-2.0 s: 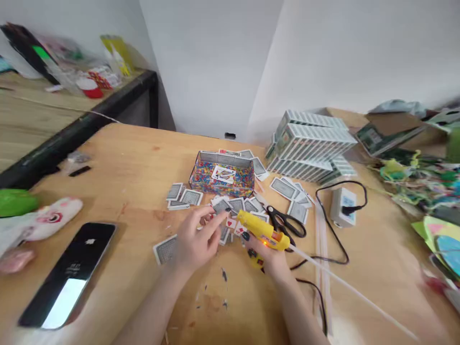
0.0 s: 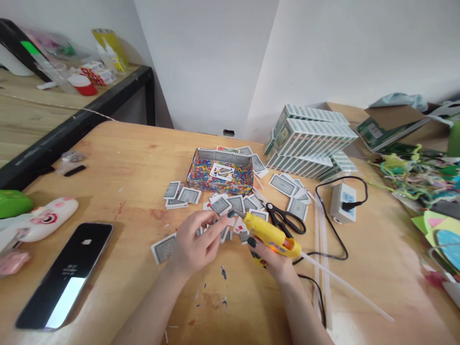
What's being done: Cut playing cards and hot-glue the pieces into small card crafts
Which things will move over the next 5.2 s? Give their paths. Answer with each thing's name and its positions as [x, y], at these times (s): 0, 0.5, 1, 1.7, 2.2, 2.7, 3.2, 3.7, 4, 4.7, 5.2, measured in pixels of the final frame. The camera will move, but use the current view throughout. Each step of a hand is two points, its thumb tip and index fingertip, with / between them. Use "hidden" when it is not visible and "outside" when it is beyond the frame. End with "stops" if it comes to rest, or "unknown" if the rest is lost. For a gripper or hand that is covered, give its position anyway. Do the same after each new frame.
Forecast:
yellow hot glue gun: [272, 236] [273, 245] [274, 244] [263, 228] [262, 228] [261, 229] [256, 231] [259, 231] [259, 231] [259, 234] [261, 237]
left hand: [213, 230]/[230, 219] [214, 233]/[233, 225] [216, 233]/[234, 224] [212, 222]/[219, 206] [208, 222]/[224, 207] [207, 215]/[208, 218] [214, 215]/[212, 212] [215, 220]/[217, 215] [216, 221]/[219, 217] [214, 225]/[217, 221] [214, 227]/[215, 225]
right hand: [251, 242]/[253, 249] [249, 249]/[261, 256] [248, 247]/[260, 255] [250, 235]/[251, 241] [249, 236]/[249, 240] [247, 235]/[248, 240] [243, 240]/[244, 248] [245, 240]/[246, 245] [245, 240]/[247, 248] [244, 246]/[243, 245] [244, 248]/[244, 251]

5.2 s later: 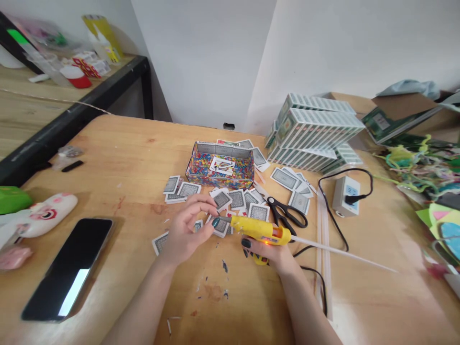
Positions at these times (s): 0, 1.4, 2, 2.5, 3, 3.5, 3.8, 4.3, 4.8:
yellow hot glue gun: [262, 231] [271, 222] [274, 214] [275, 214] [276, 212] [290, 197] [294, 193] [296, 197] [295, 200]
left hand: [214, 221]/[215, 220] [211, 218]/[214, 219] [216, 220]/[214, 219] [220, 222]/[219, 220] [223, 223]/[224, 224] [220, 217]/[220, 219] [217, 216]/[217, 216] [218, 212]/[219, 198] [214, 211]/[217, 200]
right hand: [245, 242]/[244, 246] [264, 228]/[261, 242] [281, 210]/[262, 222] [292, 207]/[268, 232] [295, 204]/[274, 230] [289, 204]/[281, 195] [298, 200]/[293, 197] [298, 201]/[296, 207] [308, 202]/[307, 214]

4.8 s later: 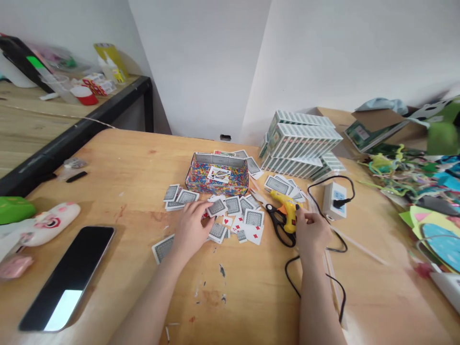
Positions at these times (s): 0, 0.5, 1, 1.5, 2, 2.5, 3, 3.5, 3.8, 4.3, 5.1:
red diamonds playing card: [253, 231] [253, 231] [253, 231] [253, 231] [255, 229] [248, 229] [246, 226] [248, 229] [250, 226] [245, 224] [246, 230]
grey-backed cut card piece: [216, 207] [214, 203] [213, 204] [213, 204] [213, 204] [216, 207] [206, 202] [202, 198] [209, 213] [220, 220] hidden
grey-backed cut card piece: [254, 218] [254, 218] [251, 217] [251, 221] [252, 218] [248, 205] stops
left hand: [212, 217]/[215, 206] [209, 215]/[213, 207] [216, 216]/[213, 221] [205, 212]/[199, 229] [210, 217]/[206, 225] [214, 218]/[220, 204] [207, 210]/[205, 197] [202, 207]/[198, 194] [207, 221]/[212, 203] [212, 206]/[217, 198] [229, 217]/[235, 214]
right hand: [299, 206]/[299, 218] [292, 215]/[300, 207] [256, 217]/[254, 214] [250, 224]/[250, 212] [254, 224]/[252, 213] [266, 217]/[261, 212] [247, 231]/[247, 217] [248, 229]/[247, 224] [252, 222]/[250, 217] [247, 218]/[247, 214] [254, 216]/[251, 216]

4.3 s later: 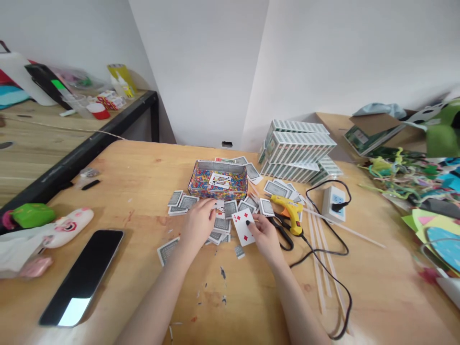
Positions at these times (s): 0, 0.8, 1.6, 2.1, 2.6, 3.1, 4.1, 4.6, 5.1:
red diamonds playing card: [244, 227] [243, 232] [243, 239] stops
small white card scrap: hidden hidden [253, 215] [246, 217] [242, 224] [245, 222] [242, 216] [236, 219] [240, 215]
grey-backed cut card piece: [230, 208] [230, 208] [230, 208] [233, 212] [227, 218] [235, 228] [232, 230] stops
left hand: [213, 211]/[218, 203] [229, 221]/[234, 218] [235, 211]/[228, 208] [225, 211]/[229, 202] [220, 215]/[226, 208] [229, 224]/[236, 218] [233, 224]/[234, 224] stops
right hand: [247, 222]/[247, 218] [253, 220]/[250, 220] [261, 216]/[259, 222] [256, 216]/[254, 221] [250, 220]/[249, 225] [248, 218]/[248, 226] [240, 223]/[241, 228] [236, 227]/[234, 212] [238, 223]/[239, 226]

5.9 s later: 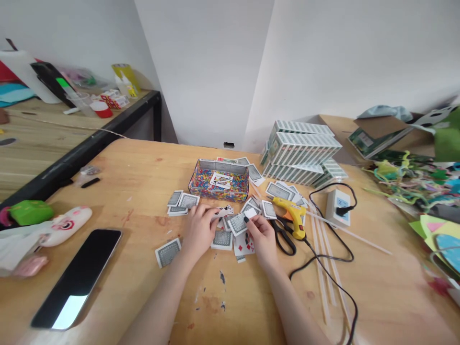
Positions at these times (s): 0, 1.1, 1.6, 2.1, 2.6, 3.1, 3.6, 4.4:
yellow hot glue gun: [293, 211] [293, 211] [293, 211] [293, 211] [293, 211] [290, 208] [289, 205] [281, 208]
small white card scrap: [250, 214] [250, 211] [249, 211] [250, 211] [244, 218] [227, 213] hidden hidden
right hand: [247, 219]/[250, 225] [247, 219]/[249, 222] [246, 218]/[248, 222] [246, 218]/[247, 221] [241, 225]/[237, 228] [284, 212]/[301, 214] [282, 212]/[300, 216] [262, 212]/[264, 210]

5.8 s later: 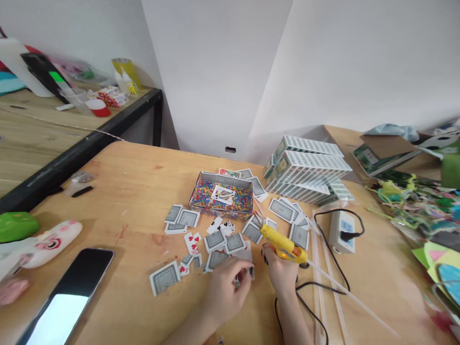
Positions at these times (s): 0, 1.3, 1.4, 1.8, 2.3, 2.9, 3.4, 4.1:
yellow hot glue gun: [283, 244] [285, 245] [286, 244] [298, 240] [296, 231] [292, 231] [298, 237] [298, 237]
left hand: [246, 274]/[255, 271] [247, 275]/[255, 272] [247, 275]/[255, 272] [245, 270]/[253, 267] [221, 254]/[228, 241] [215, 257]/[221, 253] [201, 247]/[206, 242] [219, 277]/[230, 260]
right hand: [267, 247]/[269, 252] [268, 245]/[266, 250] [267, 245]/[265, 248] [278, 239]/[281, 240] [287, 235]/[301, 236] [290, 233]/[306, 238] unknown

